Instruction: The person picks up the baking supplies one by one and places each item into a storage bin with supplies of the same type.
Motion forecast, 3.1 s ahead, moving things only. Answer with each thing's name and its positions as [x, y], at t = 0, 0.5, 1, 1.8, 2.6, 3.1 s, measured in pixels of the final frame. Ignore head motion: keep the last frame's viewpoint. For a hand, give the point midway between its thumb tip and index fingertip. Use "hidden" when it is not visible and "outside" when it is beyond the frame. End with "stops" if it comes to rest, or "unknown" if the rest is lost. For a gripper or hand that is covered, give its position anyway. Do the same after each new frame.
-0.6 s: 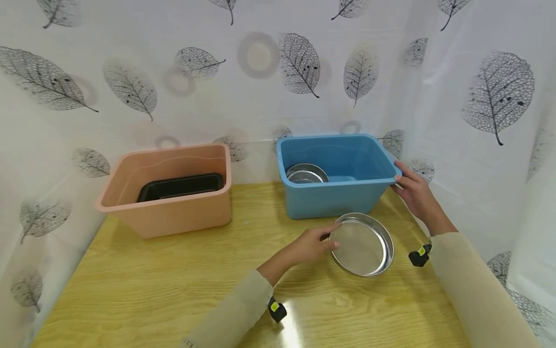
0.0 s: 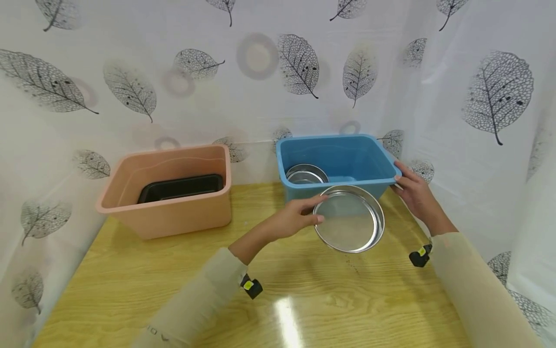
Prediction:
round silver metal baking pan: [349, 219] [332, 177] [326, 155] [316, 159] [309, 168] [309, 173]
left hand: [327, 207] [311, 169] [307, 148] [306, 149] [309, 157] [310, 146]

